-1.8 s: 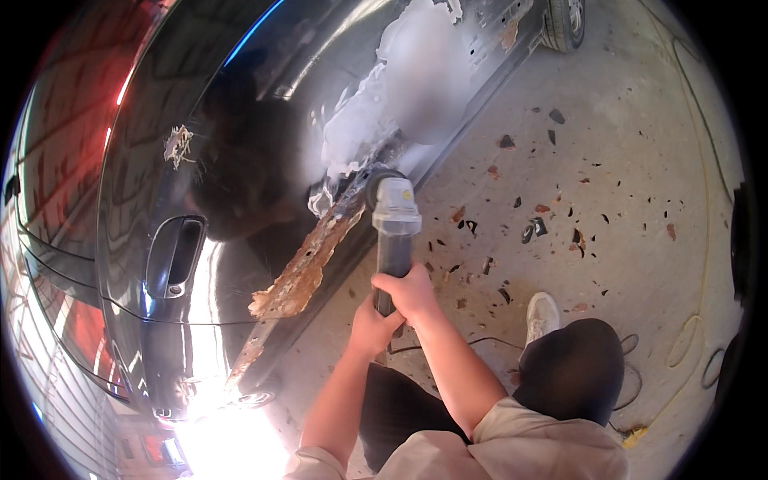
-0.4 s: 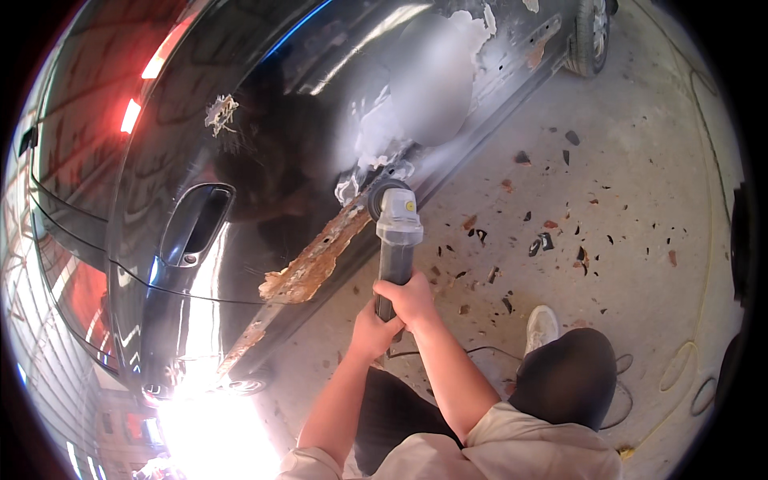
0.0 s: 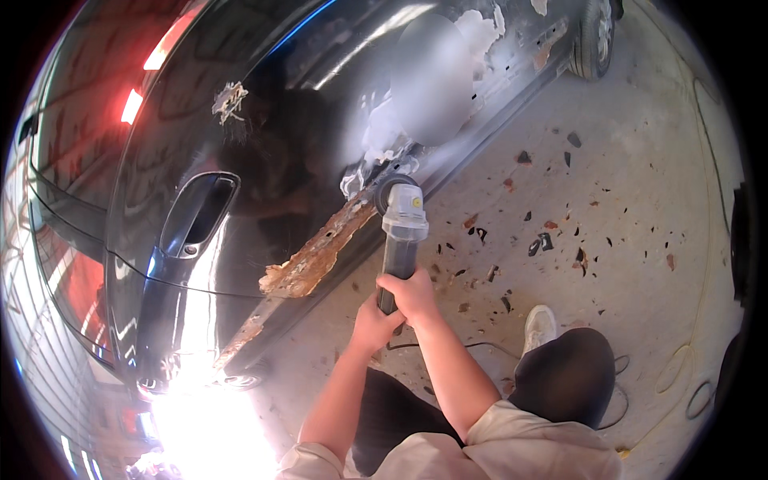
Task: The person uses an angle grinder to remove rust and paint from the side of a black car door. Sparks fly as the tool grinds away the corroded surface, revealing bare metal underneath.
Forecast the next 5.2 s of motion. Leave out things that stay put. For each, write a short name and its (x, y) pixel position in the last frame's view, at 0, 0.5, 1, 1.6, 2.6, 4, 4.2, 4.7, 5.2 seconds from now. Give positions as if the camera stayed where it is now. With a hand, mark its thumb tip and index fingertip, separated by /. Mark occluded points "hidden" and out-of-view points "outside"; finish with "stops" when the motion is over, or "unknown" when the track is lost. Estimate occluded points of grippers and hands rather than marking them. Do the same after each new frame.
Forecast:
grey corded angle grinder: (402, 241) (415, 254) (462, 266) (423, 265) (422, 235) (432, 232) (439, 228) (434, 228) (454, 221)
left hand: (409, 309)/(394, 301) (421, 329)/(409, 318) (528, 319)/(523, 297) (487, 267)/(480, 250) (490, 245)/(485, 219) (496, 229)/(493, 205) (503, 234)/(500, 207) (510, 232)/(508, 200) (523, 221)/(519, 199)
right hand: (381, 278)/(386, 274) (390, 293)/(397, 286) (456, 320)/(464, 281) (438, 290)/(436, 262) (433, 262)/(430, 231) (449, 255)/(443, 221) (452, 255)/(447, 222) (455, 253)/(449, 217) (466, 249)/(459, 209)

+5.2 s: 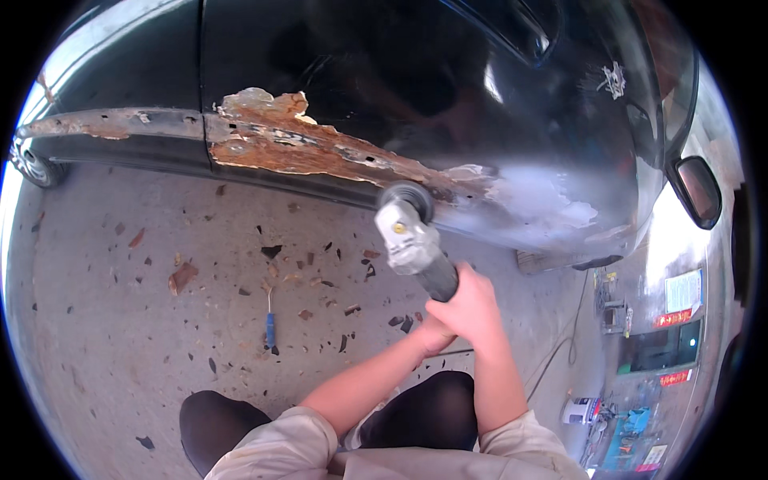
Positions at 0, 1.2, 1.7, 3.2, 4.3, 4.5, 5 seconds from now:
grey corded angle grinder: (426, 265) (412, 262) (442, 267) (374, 278) (397, 267) stops
left hand: (477, 320)/(478, 301) (468, 315)/(470, 295) (483, 324)/(481, 303) (385, 366)/(365, 340) (394, 357)/(381, 336) stops
right hand: (433, 302)/(450, 267) (426, 300)/(440, 268) (443, 305)/(457, 277) (353, 324)/(360, 306) (371, 311)/(376, 296) stops

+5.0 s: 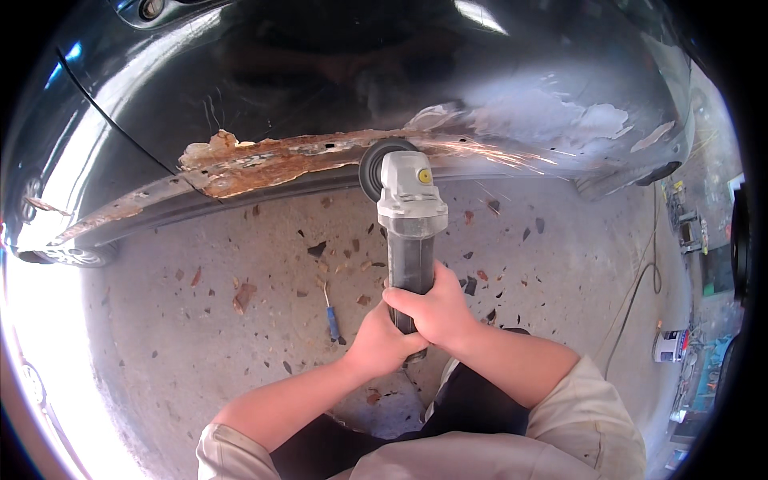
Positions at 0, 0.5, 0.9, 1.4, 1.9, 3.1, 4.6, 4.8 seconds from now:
grey corded angle grinder: (412, 239) (415, 251) (417, 273) (399, 264) (425, 223) (377, 212) (404, 214) (385, 209)
left hand: (428, 333)/(420, 314) (443, 347)/(431, 323) (462, 348)/(459, 319) (468, 315)/(464, 291) (492, 304)/(492, 271) (472, 265)/(479, 233) (488, 269)/(490, 244) (482, 264)/(482, 240)
right hand: (389, 292)/(396, 275) (399, 308)/(407, 289) (424, 315)/(428, 280) (413, 299)/(419, 264) (421, 272)/(438, 236) (400, 254)/(412, 209) (415, 264)/(431, 223) (408, 259)/(422, 216)

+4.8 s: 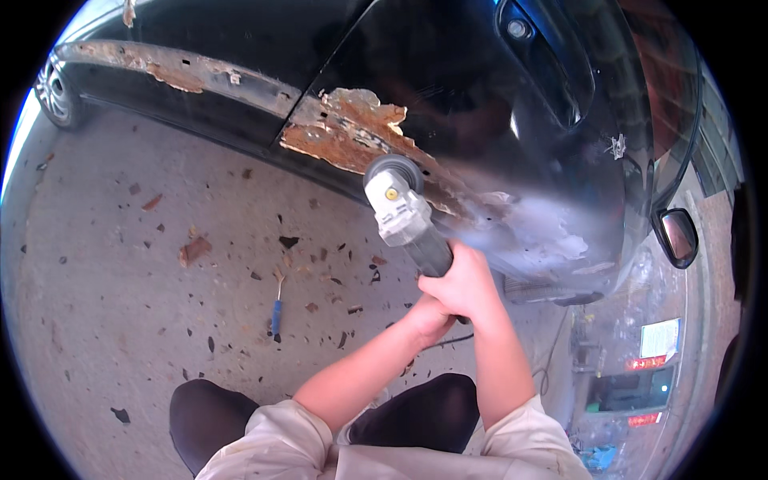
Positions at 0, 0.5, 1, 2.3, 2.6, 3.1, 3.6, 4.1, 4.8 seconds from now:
grey corded angle grinder: (416, 236) (426, 246) (400, 226) (397, 208) (402, 214) (410, 208) (398, 203) (387, 289) (296, 262)
left hand: (473, 304)/(474, 288) (478, 311)/(478, 293) (464, 293)/(465, 272) (467, 278)/(467, 255) (467, 281)/(467, 257) (473, 277)/(471, 253) (468, 273)/(467, 250) (449, 330)/(447, 313) (290, 336)/(281, 318)
right hand: (428, 281)/(442, 254) (436, 287)/(447, 261) (416, 272)/(430, 241) (412, 252)/(423, 223) (414, 256)/(424, 227) (417, 255)/(428, 226) (411, 250)/(423, 221) (400, 320)/(408, 289) (267, 298)/(271, 278)

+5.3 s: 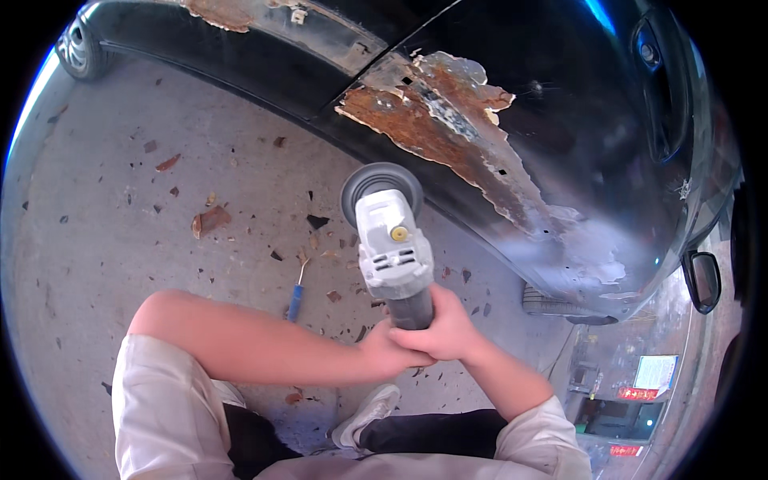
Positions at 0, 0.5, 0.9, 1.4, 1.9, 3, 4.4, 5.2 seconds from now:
grey corded angle grinder: (401, 275) (437, 244) (432, 234) (442, 219) (435, 214) (436, 209) (411, 199) (399, 189)
left hand: (435, 356)/(434, 335) (472, 324)/(479, 299) (475, 300)/(479, 280) (486, 296)/(491, 275) (481, 279)/(485, 261) (488, 284)/(492, 262) (478, 261)/(482, 243) (475, 250)/(479, 235)
right hand: (396, 330)/(398, 293) (435, 288)/(453, 266) (433, 272)/(451, 248) (442, 266)/(462, 238) (436, 258)/(454, 230) (440, 257)/(459, 231) (424, 246)/(444, 220) (416, 236)/(435, 208)

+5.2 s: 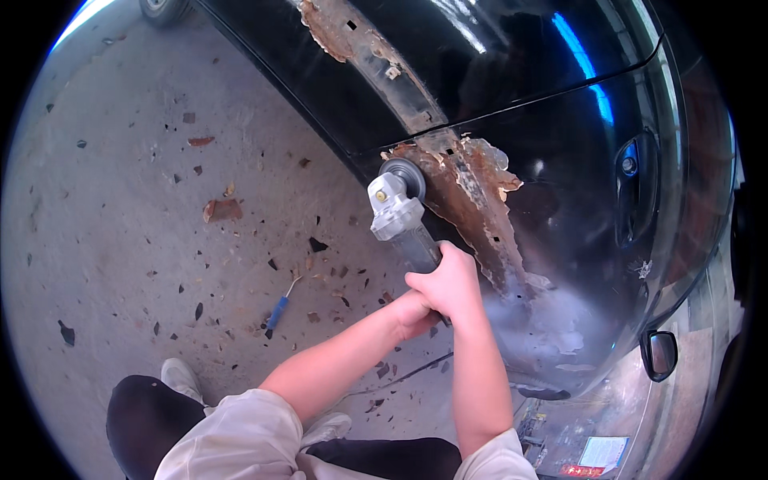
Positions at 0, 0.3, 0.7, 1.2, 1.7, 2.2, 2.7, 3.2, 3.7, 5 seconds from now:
grey corded angle grinder: (408, 234) (410, 230) (421, 224) (429, 224) (420, 228) (430, 266) (305, 273) (360, 313) (357, 413) (282, 169)
left hand: (459, 296)/(463, 286) (463, 297)/(467, 282) (465, 294)/(470, 279) (469, 299)/(474, 283) (471, 303)/(478, 283) (452, 342)/(459, 323) (307, 352)/(309, 331) (316, 365)/(321, 292) outside/(289, 451) (192, 130)/(256, 89)
right hand: (415, 274)/(433, 256) (416, 273)/(436, 254) (417, 269)/(438, 248) (424, 272)/(447, 250) (424, 273)/(447, 253) (416, 308)/(439, 283) (281, 314)/(299, 290) (343, 319)/(348, 303) (369, 439)/(353, 427) (294, 122)/(285, 121)

